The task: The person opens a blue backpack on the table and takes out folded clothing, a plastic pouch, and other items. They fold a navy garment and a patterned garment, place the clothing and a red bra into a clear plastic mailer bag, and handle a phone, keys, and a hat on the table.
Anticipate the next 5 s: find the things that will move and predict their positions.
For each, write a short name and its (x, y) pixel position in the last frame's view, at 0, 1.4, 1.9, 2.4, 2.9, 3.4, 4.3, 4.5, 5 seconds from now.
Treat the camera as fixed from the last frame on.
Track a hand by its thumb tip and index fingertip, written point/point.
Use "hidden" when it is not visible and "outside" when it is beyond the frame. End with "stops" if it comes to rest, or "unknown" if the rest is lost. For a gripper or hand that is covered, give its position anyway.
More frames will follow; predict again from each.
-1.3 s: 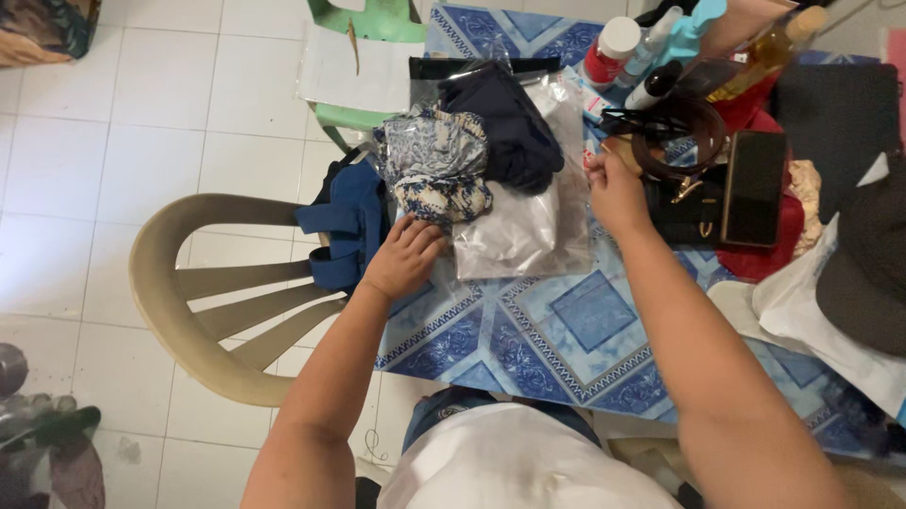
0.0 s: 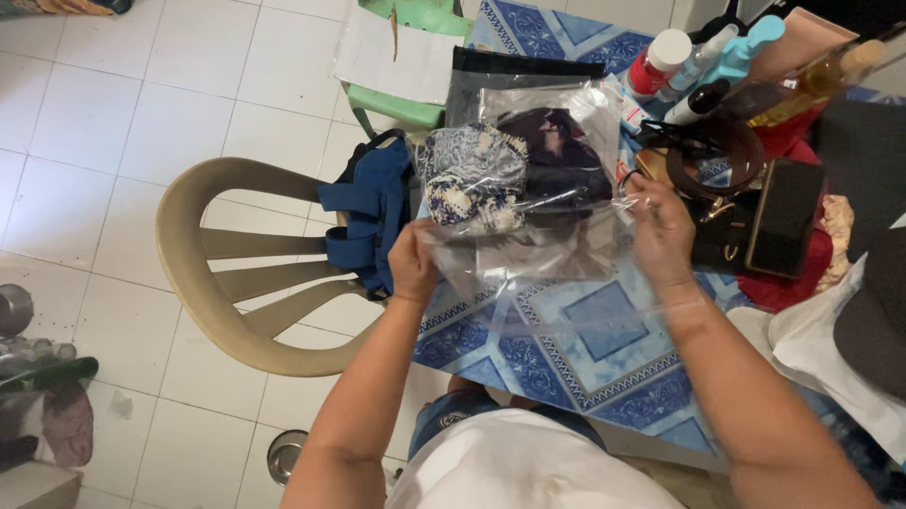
clear plastic bag of folded clothes: (521, 184) (499, 189) (490, 178) (485, 172) (515, 131) (542, 129) (434, 87) (381, 121) (364, 192)
blue backpack: (371, 215) (371, 215) (371, 215) (371, 215) (370, 186) (377, 189) (295, 197) (275, 203) (273, 177)
left hand: (428, 235)/(437, 226) (416, 178)/(421, 191) (422, 177)/(417, 183) (430, 160)/(438, 156) (413, 215)/(383, 181) (362, 182)/(330, 175) (208, 175)/(220, 182) (195, 177)/(210, 185) (179, 175)/(195, 164)
right hand: (633, 199)/(633, 198) (576, 136)/(584, 138) (496, 161)/(490, 129) (487, 177)/(470, 132) (540, 138)/(544, 113) (573, 141)/(580, 111) (447, 122)/(484, 91) (391, 152)/(428, 136) (363, 215)/(384, 210)

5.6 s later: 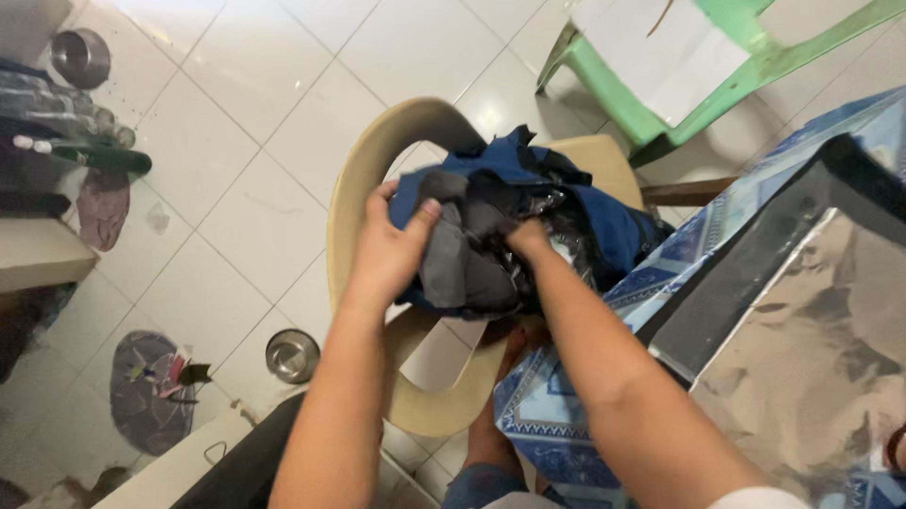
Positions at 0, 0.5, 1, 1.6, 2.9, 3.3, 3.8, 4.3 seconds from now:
clear plastic bag of folded clothes: (555, 233) (576, 251) (519, 216) (491, 228) stops
blue backpack: (510, 226) (518, 224) (507, 211) (481, 215) (491, 242) (490, 216) (499, 229) (516, 230)
left hand: (435, 205)/(397, 178) (549, 259)/(547, 254) (481, 200)/(473, 197) (440, 190)/(435, 171) (435, 237)/(427, 229) (428, 236)/(424, 232) (530, 283)/(499, 267) (545, 297)/(550, 278)
right hand: (497, 225)/(513, 218) (503, 215)/(517, 206) (505, 227)/(540, 201) (601, 188)/(605, 187) (616, 198)/(620, 206) (633, 168)/(642, 169) (520, 223)/(604, 193) (635, 232)/(661, 197)

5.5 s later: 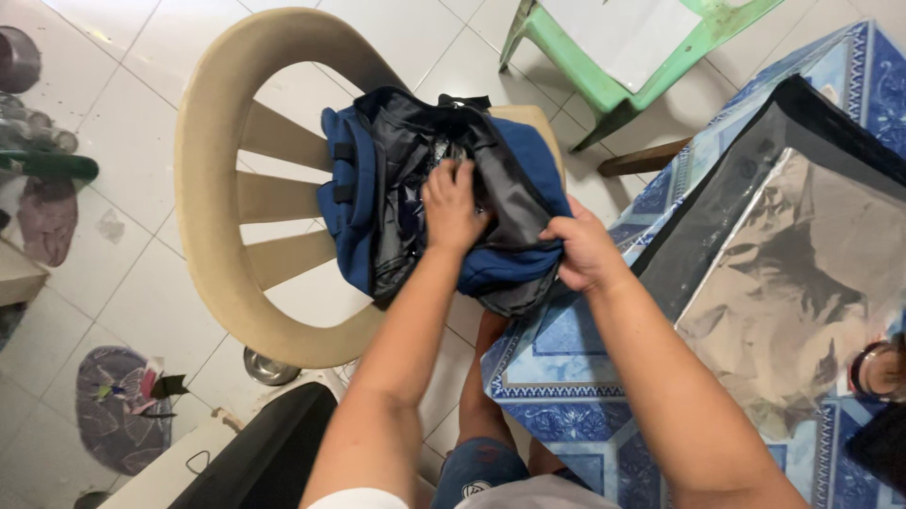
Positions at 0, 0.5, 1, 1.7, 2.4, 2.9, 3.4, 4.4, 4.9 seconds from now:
clear plastic bag of folded clothes: (422, 198) (423, 186) (416, 213) (406, 206) hidden hidden hidden hidden hidden
blue backpack: (446, 198) (447, 193) (428, 195) (423, 198) (425, 185) (428, 213) stops
left hand: (484, 213)/(466, 169) (445, 179)/(409, 146) (468, 258)/(474, 231) (444, 225)/(432, 219) (391, 231)/(370, 216) (382, 251)/(327, 231) (579, 348)/(595, 306) (658, 376)/(687, 350) (759, 481)/(790, 469)
right hand: (545, 235)/(531, 192) (556, 227)/(548, 194) (517, 217)/(514, 178) (509, 229)/(512, 192) (409, 208)/(408, 178) (461, 306)/(448, 276) (663, 390)/(678, 362) (748, 500)/(794, 481) outside

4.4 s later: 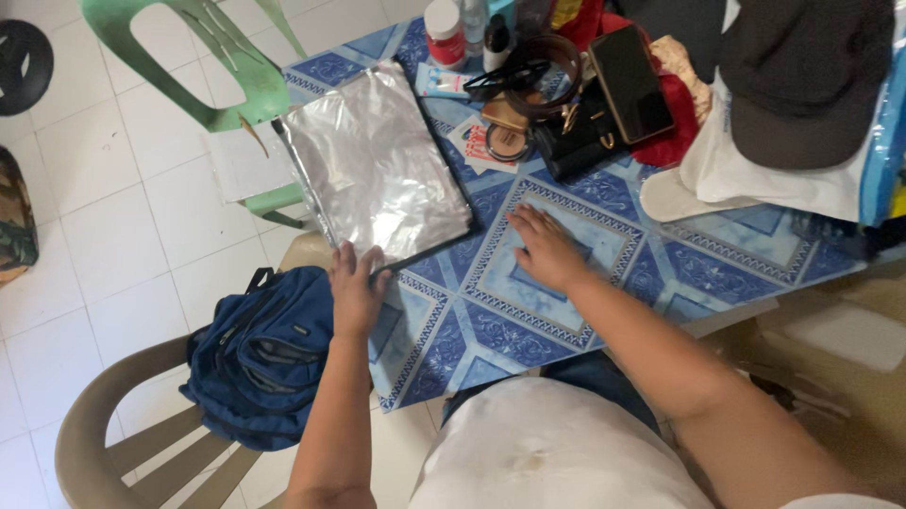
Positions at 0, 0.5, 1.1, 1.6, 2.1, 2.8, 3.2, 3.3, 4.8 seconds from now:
coiled brown belt: (542, 76) (542, 76) (542, 76) (542, 76) (518, 108) (645, 44) (823, 34) (858, 26) (799, 78)
black sunglasses: (507, 78) (507, 78) (507, 78) (507, 78) (497, 105) (620, 55) (805, 33) (848, 23) (827, 55)
left hand: (390, 274)/(375, 248) (493, 240)/(490, 216) (557, 136)/(545, 95) (558, 144)/(540, 109) (497, 127)/(497, 82) (625, 69)/(615, 32) (805, 57)/(799, 17) (847, 40)/outside (776, 92)/(784, 46)
right hand: (518, 249)/(509, 213) (620, 207)/(618, 183) (641, 143)/(648, 103) (593, 138)/(631, 61) (578, 131)/(554, 109) (699, 105)/(692, 59) (835, 100)/(840, 68) (862, 93)/(863, 67) (858, 118)/(855, 78)

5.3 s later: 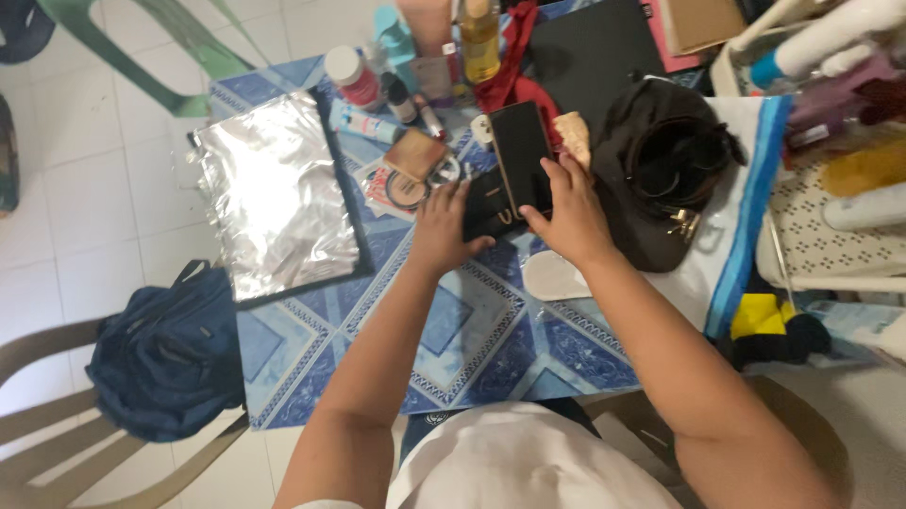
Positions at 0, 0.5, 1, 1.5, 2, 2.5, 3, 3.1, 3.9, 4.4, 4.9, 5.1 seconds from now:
black phone with gold edge: (524, 156) (524, 177) (617, 148) (614, 154) (609, 144) (618, 145) (628, 144) (629, 144) (634, 139) (625, 146) (614, 175) (614, 175)
black wallet with gold clasp: (486, 205) (506, 238) (569, 154) (595, 123) (594, 111) (598, 112) (597, 121) (602, 118) (606, 109) (596, 112) (582, 144) (582, 144)
red bra: (521, 88) (521, 88) (521, 88) (539, 141) (536, 144) (509, 201) (506, 179) stops
peach lace underwear: (572, 136) (572, 136) (572, 136) (572, 136) (572, 136) (572, 136) (572, 136) (567, 137) (535, 146) (474, 205) (437, 241) (459, 257)
left hand: (488, 239)/(462, 177) (506, 255)/(477, 226) (564, 182)/(548, 177) (555, 185)/(554, 169) (554, 204)/(536, 189) (454, 204)/(462, 202) (540, 163)/(554, 137) (559, 150)/(572, 119) (485, 135)/(495, 143) (409, 153)/(428, 148) (439, 248)/(431, 223) (344, 264)/(330, 240)
right hand: (525, 209)/(548, 158) (520, 223)/(550, 163) (595, 215)/(648, 160) (585, 218)/(613, 177) (578, 218)/(570, 170) (573, 218)/(582, 180) (579, 216)/(592, 181) (581, 217)/(591, 180) (587, 210)/(583, 174) (583, 215)/(569, 181) (464, 256)/(451, 214) (493, 237)/(482, 219)

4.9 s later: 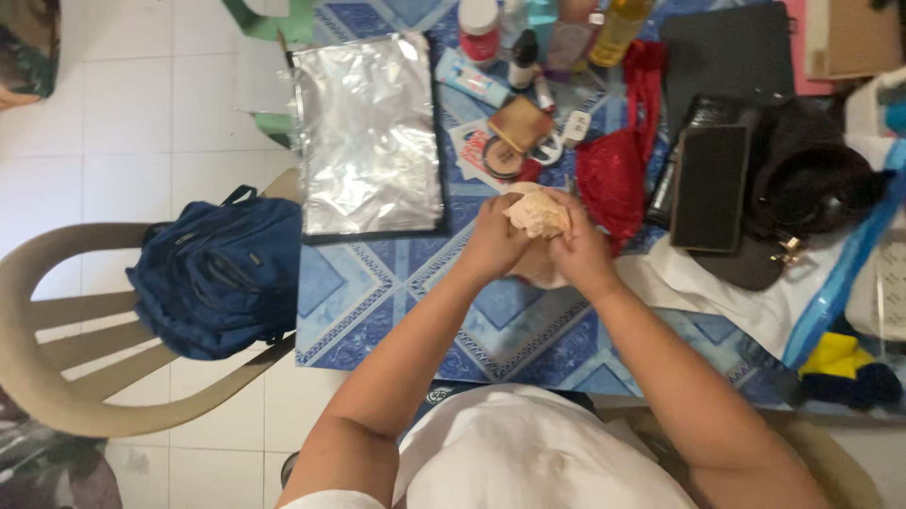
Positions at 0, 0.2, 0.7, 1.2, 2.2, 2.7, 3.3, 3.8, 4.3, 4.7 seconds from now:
shiny silvery plastic mailer bag: (368, 136) (368, 136) (368, 136) (384, 140) (422, 139) (384, 145) (406, 128) (385, 152) (367, 137) (367, 137)
frosted zip pouch with black logo: hidden hidden hidden (311, 137) (354, 162) (316, 166) (322, 157) (235, 167) (366, 155) (393, 158)
peach lace underwear: (538, 215) (546, 236) (538, 219) stops
left hand: (523, 224)/(519, 197) (419, 221)/(409, 193) (329, 222)/(303, 196) (323, 213)/(308, 194) (314, 216)/(303, 214) (319, 215)/(316, 218) (276, 211)/(273, 204) (192, 202)/(182, 190) (340, 215)/(335, 201) (367, 227)/(355, 198)
right hand: (551, 237)/(550, 191) (576, 224)/(568, 203) (417, 246)/(408, 201) (432, 224)/(427, 214) (488, 195)/(489, 187) (448, 236)/(434, 203) (454, 194)/(458, 198) (406, 245)/(397, 212) (411, 177)/(415, 162) (456, 211)/(461, 213)

